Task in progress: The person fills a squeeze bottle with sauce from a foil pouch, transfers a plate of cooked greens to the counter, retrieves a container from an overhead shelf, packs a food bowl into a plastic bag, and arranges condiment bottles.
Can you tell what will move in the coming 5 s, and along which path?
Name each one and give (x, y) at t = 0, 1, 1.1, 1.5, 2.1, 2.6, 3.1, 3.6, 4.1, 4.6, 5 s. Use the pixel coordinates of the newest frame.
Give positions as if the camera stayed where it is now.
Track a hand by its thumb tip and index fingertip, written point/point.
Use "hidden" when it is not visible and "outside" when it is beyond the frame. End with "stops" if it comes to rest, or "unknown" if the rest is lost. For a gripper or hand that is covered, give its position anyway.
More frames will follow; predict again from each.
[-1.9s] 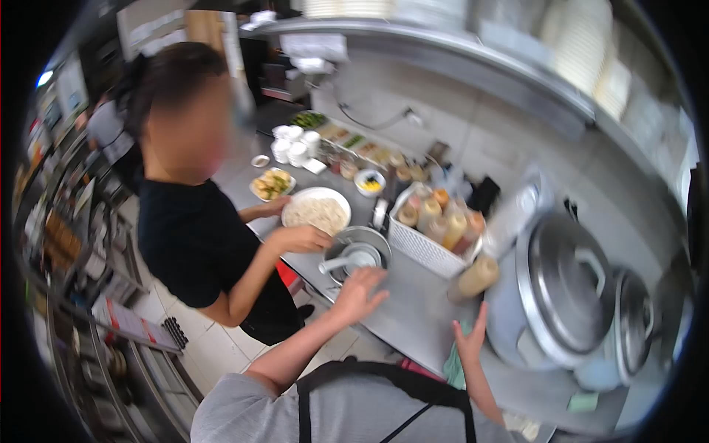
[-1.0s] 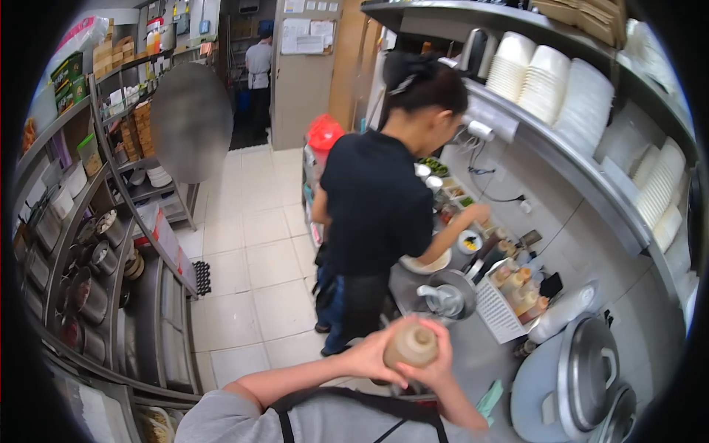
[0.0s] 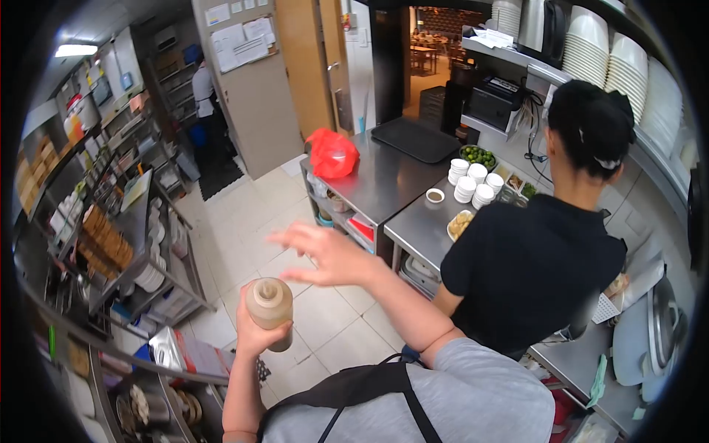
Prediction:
translucent squeeze bottle: (271, 312) (366, 164) (370, 166) (381, 169) stops
silver foil sauce pouch with yellow label: hidden outside outside outside outside outside (413, 29) (404, 93) (396, 129) (411, 134) (414, 142)
left hand: (291, 324)/(266, 285) (366, 164)/(364, 146) (372, 164)/(369, 147) (379, 165)/(378, 151) (320, 98)/(331, 96) (323, 89)/(330, 88) (326, 64)/(334, 60) (356, 50)/(363, 42) (406, 97)/(409, 97) (415, 101)/(417, 104) (394, 122)/(401, 127)
right hand: (287, 276)/(272, 240) (414, 217)/(422, 211) (417, 205)/(424, 199) (406, 16)/(405, 9) outside outside outside (409, 97)/(409, 102) (408, 138)/(410, 142) (414, 164)/(422, 163) (436, 172)/(448, 178)

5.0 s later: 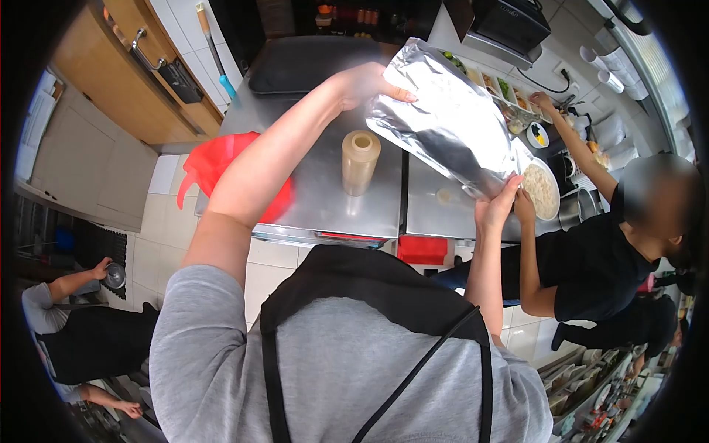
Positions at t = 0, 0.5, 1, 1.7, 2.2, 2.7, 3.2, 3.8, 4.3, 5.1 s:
silver foil sauce pouch with yellow label: (445, 120) (445, 119) (433, 102) (423, 82) (422, 79) (421, 77) (418, 75) (415, 77) stops
left hand: (414, 99)/(413, 96) (391, 109)/(395, 99) (372, 108)/(383, 93) (363, 100)/(375, 81) (363, 99)/(375, 82) (365, 97)/(374, 76) (362, 98)/(377, 80) (362, 102)/(370, 77) (363, 101)/(368, 75) (360, 104)/(368, 85)
right hand: (523, 181)/(508, 162) (518, 152)/(524, 134) (507, 104)/(515, 84) (501, 58)/(498, 43) (497, 53)/(498, 38) (494, 47)/(494, 32) (486, 43)/(485, 29) (483, 48)/(488, 47) (481, 49)/(500, 50) (481, 46)/(490, 50)

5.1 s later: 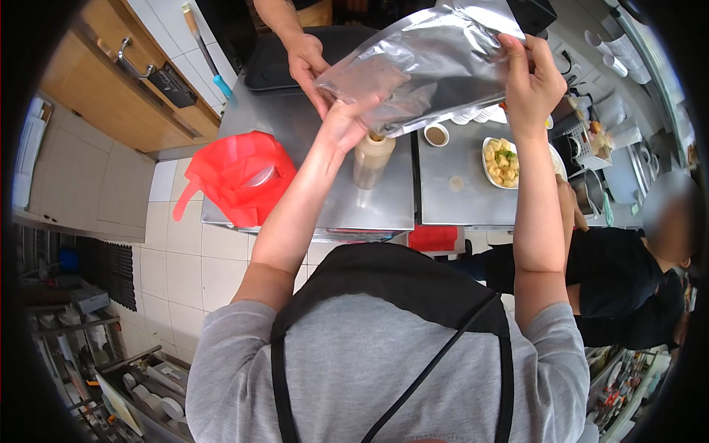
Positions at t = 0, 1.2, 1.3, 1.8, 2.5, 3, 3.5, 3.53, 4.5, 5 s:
right hand: (506, 38)/(514, 42) (502, 41)/(514, 39) (504, 38)/(522, 38) (491, 46)/(514, 61) (546, 87)/(557, 53) (491, 72)/(487, 57) (493, 66)/(489, 53) (493, 66)/(489, 54) (401, 116)/(410, 110) (392, 124)/(393, 119)

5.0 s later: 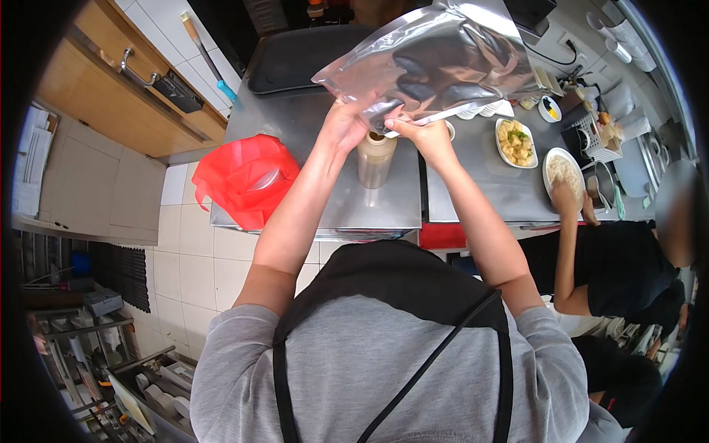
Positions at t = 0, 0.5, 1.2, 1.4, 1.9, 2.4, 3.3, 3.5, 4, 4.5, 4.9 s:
translucent squeeze bottle: (376, 159) (376, 159) (376, 159) (376, 159) (374, 154) (350, 138) (313, 114) stops
silver foil sauce pouch with yellow label: (432, 64) (433, 72) (435, 87) (439, 88) (431, 74) (412, 85) (350, 172) (356, 175) (395, 165) (503, 183) (510, 199)
left hand: (373, 92)/(375, 77) (378, 117)/(376, 97) (379, 126)/(376, 101) (375, 132)/(370, 106) (378, 152)/(359, 120) (319, 116)/(307, 91) (314, 177)/(313, 169) (300, 173)/(302, 168) (311, 142)/(336, 141) (464, 93)/(464, 98) (590, 62)/(600, 62)
right hand: (391, 123)/(392, 117) (391, 121)/(394, 114) (391, 118)/(393, 108) (393, 119)/(396, 109) (395, 122)/(397, 115) (396, 173)/(386, 138) (423, 154)/(392, 187) (419, 172)/(406, 176) (416, 212)/(411, 201) (497, 221)/(498, 213) (508, 232)/(508, 230)

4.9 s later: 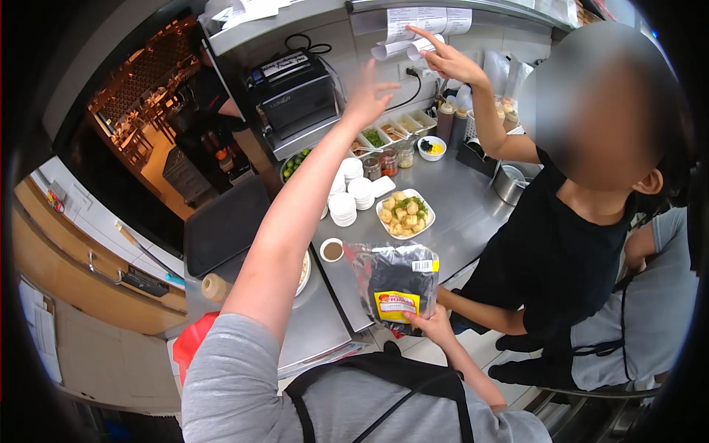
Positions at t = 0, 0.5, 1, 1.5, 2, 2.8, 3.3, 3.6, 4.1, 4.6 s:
silver foil sauce pouch with yellow label: (394, 286) (400, 271) (398, 269) (396, 270) (391, 258) (334, 287) (336, 284) (329, 282) (326, 278) (313, 285)
large white bowl of pale food: (301, 272) (301, 272) (301, 272) (301, 272) (301, 272) (276, 270) (276, 268) (274, 268) (274, 267) (280, 259)
left hand: (391, 97)/(399, 86) (392, 81)/(395, 69) (398, 86)/(395, 81) (396, 86)/(386, 74) (311, 210)/(307, 198) (274, 300)/(278, 297) (274, 298)/(279, 296) (274, 298)/(278, 297) (277, 298)/(279, 295) (277, 287)/(281, 282)
right hand: (406, 315)/(408, 312) (413, 302)/(418, 306) (410, 301)/(411, 299) (409, 300)/(409, 298) (403, 288)/(405, 287) (353, 317)/(353, 309) (357, 313)/(358, 311) (355, 310)/(355, 306) (354, 303)/(358, 304) (344, 309)/(347, 307)

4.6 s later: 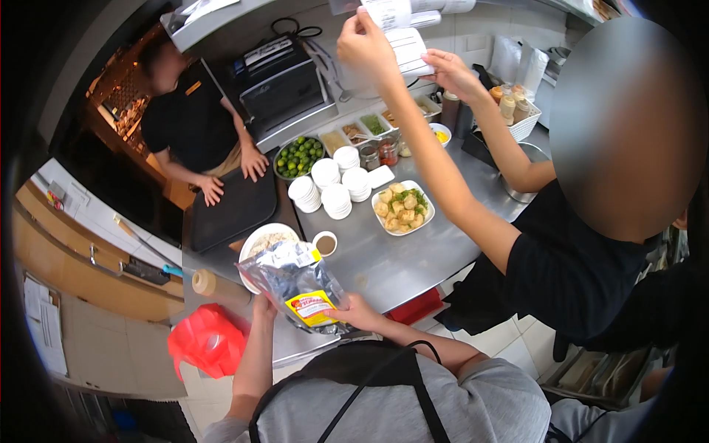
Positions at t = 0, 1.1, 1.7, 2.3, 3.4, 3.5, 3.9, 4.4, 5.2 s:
silver foil sauce pouch with yellow label: (295, 286) (216, 361) (218, 361) (254, 339) (284, 316) (282, 315) (283, 308) stops
large white bowl of pale food: (269, 254) (236, 302) (259, 263) (253, 256) (214, 219) stops
left hand: (268, 280)/(273, 276) (217, 372)/(224, 361) (217, 375)/(226, 369) (246, 348)/(252, 343) (298, 357)/(288, 339) (295, 355)/(287, 340) (297, 353)/(292, 342) (295, 351)/(291, 340) (291, 350)/(292, 342)
right hand: (325, 312)/(330, 310) (265, 332)/(262, 326) (293, 269)/(292, 272) (276, 259)/(277, 259) (294, 304)/(295, 289) (295, 339)/(287, 323) (294, 351)/(286, 335) (307, 334)/(300, 323) (272, 317)/(266, 311)

